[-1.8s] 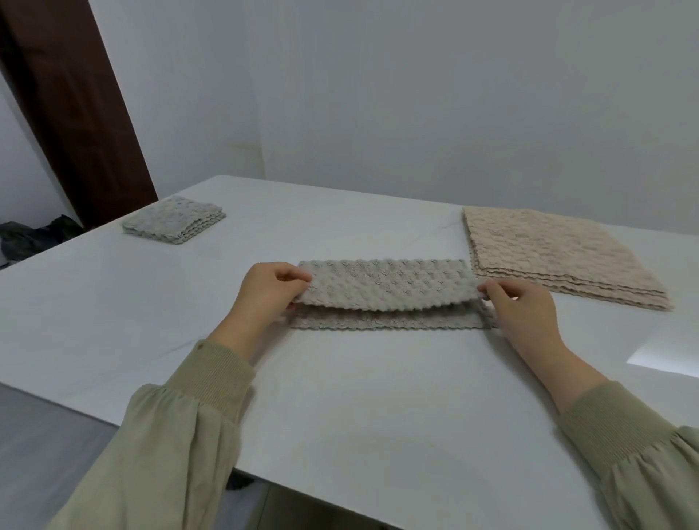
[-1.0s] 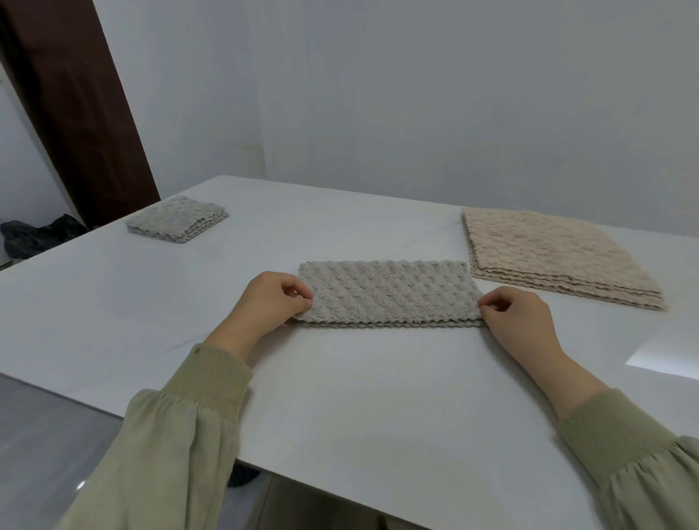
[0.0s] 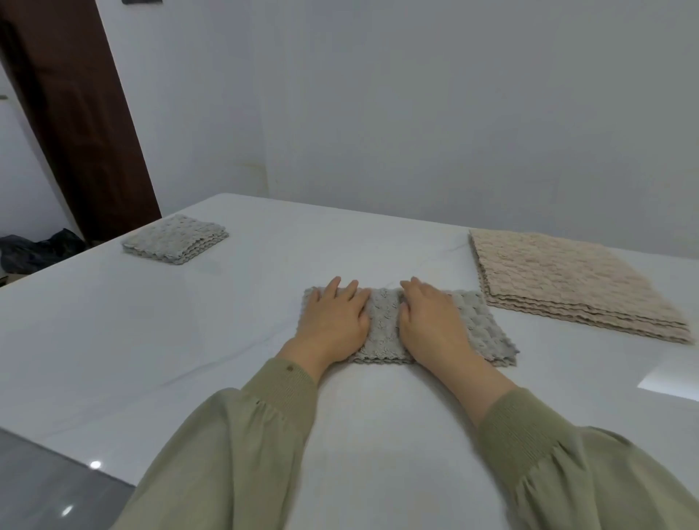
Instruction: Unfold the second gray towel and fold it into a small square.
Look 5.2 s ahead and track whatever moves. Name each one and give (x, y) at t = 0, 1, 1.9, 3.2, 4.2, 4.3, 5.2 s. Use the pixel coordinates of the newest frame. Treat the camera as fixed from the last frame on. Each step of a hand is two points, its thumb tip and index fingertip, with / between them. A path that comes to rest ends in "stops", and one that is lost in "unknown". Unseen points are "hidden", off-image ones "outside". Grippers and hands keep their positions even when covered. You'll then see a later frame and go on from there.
gray textured towel: (395, 325) (401, 325) (405, 344) (399, 354) (399, 347) (398, 345) (398, 306)
left hand: (365, 305)/(367, 284) (359, 322)/(349, 339) (390, 316)/(388, 304) (362, 265)/(353, 274) (368, 262)/(359, 266) (366, 262)/(360, 258) (355, 250)/(363, 247)
right hand: (404, 299)/(402, 284) (436, 336)/(442, 356) (450, 328)/(440, 306) (435, 273)/(436, 275) (418, 267)/(426, 266) (422, 271)/(424, 257) (431, 258)/(421, 239)

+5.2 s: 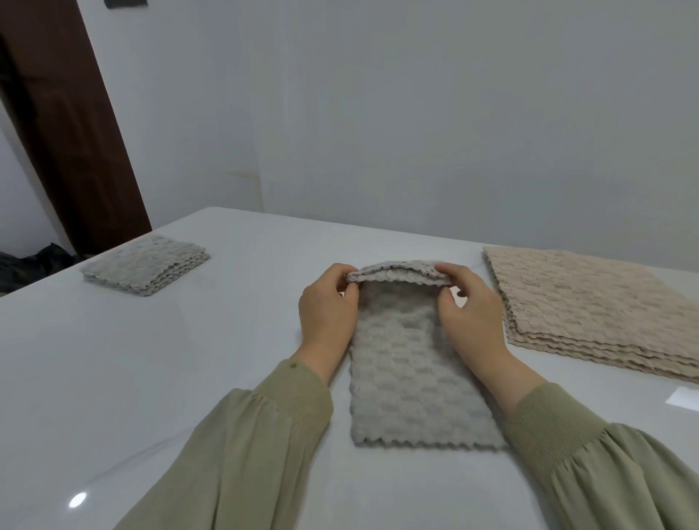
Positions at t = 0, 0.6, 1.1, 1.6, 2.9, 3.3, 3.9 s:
gray textured towel: (406, 350) (416, 362) (416, 363) (414, 363) (420, 367) (421, 373) (402, 371)
left hand: (353, 281)/(363, 277) (371, 347)/(367, 351) (370, 346)/(374, 347) (374, 355)/(377, 340) (359, 373)/(370, 372) (358, 391)/(373, 394) (364, 400)/(373, 404)
right hand: (445, 290)/(432, 267) (460, 354)/(449, 343) (467, 354)/(464, 358) (447, 366)/(452, 352) (484, 388)/(479, 389) (486, 406)/(482, 407) (411, 328)/(408, 310)

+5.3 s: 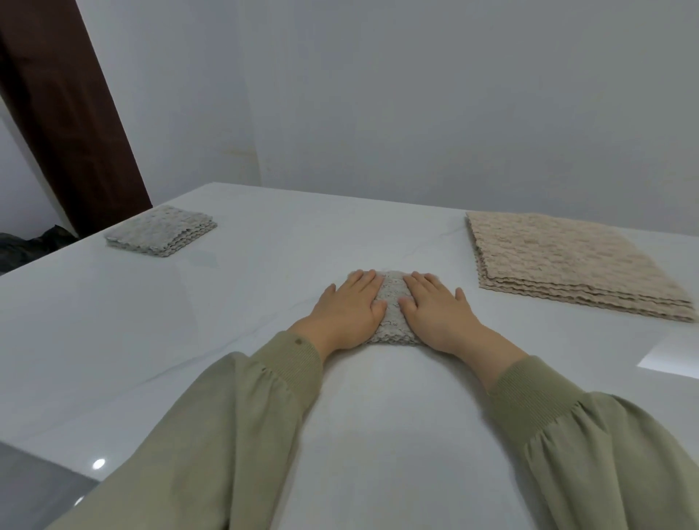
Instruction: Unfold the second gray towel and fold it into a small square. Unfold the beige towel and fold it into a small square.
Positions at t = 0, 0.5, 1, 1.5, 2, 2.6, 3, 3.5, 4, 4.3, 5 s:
gray textured towel: (393, 307) (398, 305) (380, 290) (331, 242) (326, 213) (322, 206) (326, 211) stops
beige textured towel: (565, 255) (565, 255) (565, 255) (565, 255) (565, 255) (565, 255) (565, 255) (565, 255) (565, 255) (563, 253) (577, 273)
left hand: (382, 298)/(380, 273) (374, 336)/(376, 323) (342, 316)/(347, 313) (295, 256)/(303, 251) (295, 222)/(303, 218) (297, 227)/(299, 212) (324, 255)/(326, 243) (375, 287)/(366, 264) (416, 312)/(407, 282) stops
right hand: (402, 295)/(405, 273) (437, 327)/(440, 308) (419, 323)/(411, 310) (365, 273)/(353, 268) (352, 231)/(344, 228) (345, 231)/(344, 225) (367, 260)/(366, 248) (425, 308)/(423, 278) (460, 296)/(456, 276) (491, 277)/(504, 265) (543, 239)/(547, 247)

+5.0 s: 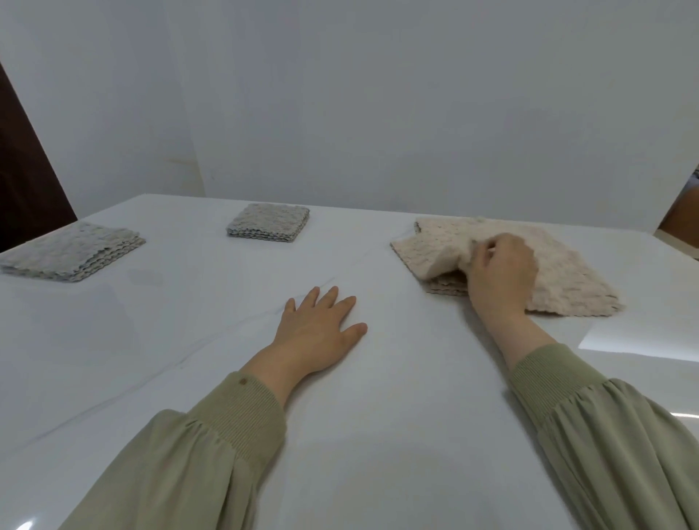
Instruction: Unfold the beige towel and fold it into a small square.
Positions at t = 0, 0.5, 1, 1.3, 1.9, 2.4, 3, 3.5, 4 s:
beige textured towel: (519, 269) (517, 271) (407, 301) (407, 301) (376, 323) (343, 305) (327, 294) (341, 351) (353, 351)
left hand: (363, 321)/(353, 292) (362, 320)/(353, 289) (272, 279)/(280, 268) (332, 302)/(329, 315) (338, 296)/(328, 310) (266, 270)/(269, 263) (322, 329)/(319, 311) (332, 289)/(322, 307) (360, 341)/(350, 295)
right hand: (482, 240)/(487, 247) (470, 253)/(471, 261) (350, 310)/(366, 277) (349, 335)/(364, 286) (357, 332)/(367, 288) (363, 323)/(365, 273) (367, 334)/(368, 335) (407, 268)/(410, 290) (378, 291)/(395, 303)

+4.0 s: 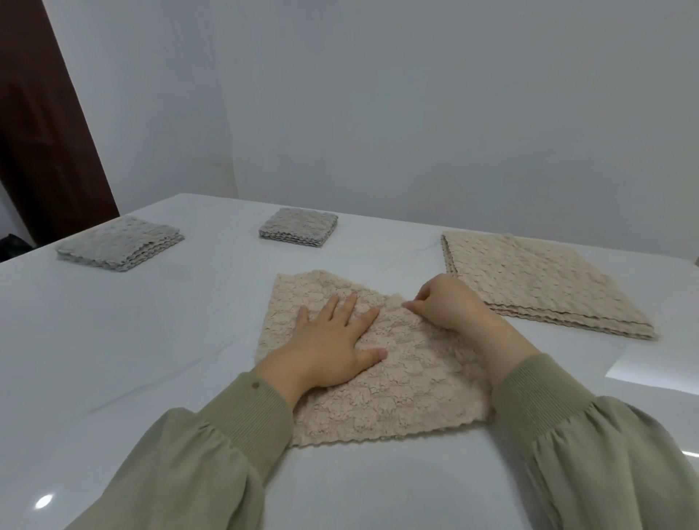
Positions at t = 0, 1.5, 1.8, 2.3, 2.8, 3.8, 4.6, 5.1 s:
beige textured towel: (371, 358) (360, 347) (352, 351) (356, 354) (362, 352) (358, 323) (362, 326) (368, 324)
left hand: (385, 349)/(377, 303) (294, 284)/(303, 283) (274, 273)/(273, 267) (277, 275)/(278, 271) (280, 263)/(275, 271) (256, 281)/(270, 280) (285, 325)/(282, 299) (301, 310)/(298, 292)
right hand: (404, 302)/(421, 314) (383, 282)/(410, 299) (394, 269)/(408, 285) (410, 276)/(404, 262) (434, 277)/(434, 280) (451, 269)/(456, 294) (459, 318)/(440, 307) (445, 312)/(439, 312)

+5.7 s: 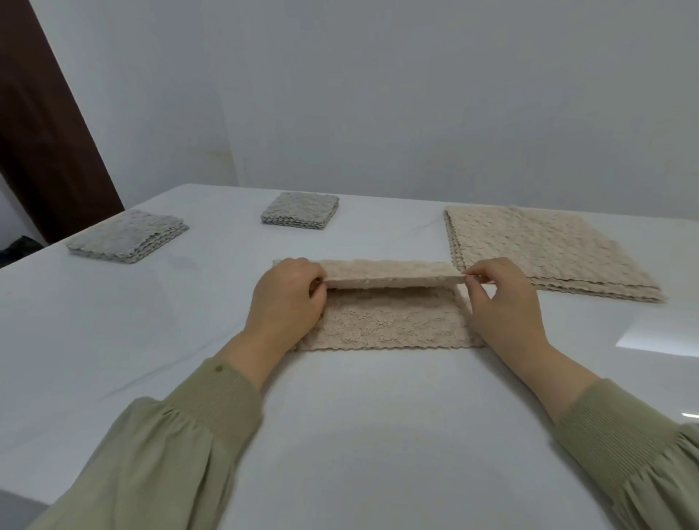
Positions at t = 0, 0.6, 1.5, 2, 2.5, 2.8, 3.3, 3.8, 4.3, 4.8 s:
beige textured towel: (382, 304) (364, 293) (368, 293) stops
left hand: (318, 285)/(321, 286) (321, 300)/(332, 282) (306, 322)/(320, 321) (257, 291)/(281, 299) (276, 311)/(279, 304) (278, 321)/(278, 313) (277, 326)/(276, 321) (322, 259)/(330, 254) (345, 286)/(339, 262) (334, 297)/(338, 302)
right hand: (470, 279)/(463, 278) (423, 306)/(419, 292) (465, 309)/(445, 301) (471, 287)/(453, 290) (470, 303)/(456, 304) (470, 305)/(457, 308) (467, 310)/(457, 310) (427, 254)/(417, 246) (400, 279)/(409, 260) (408, 308)/(406, 320)

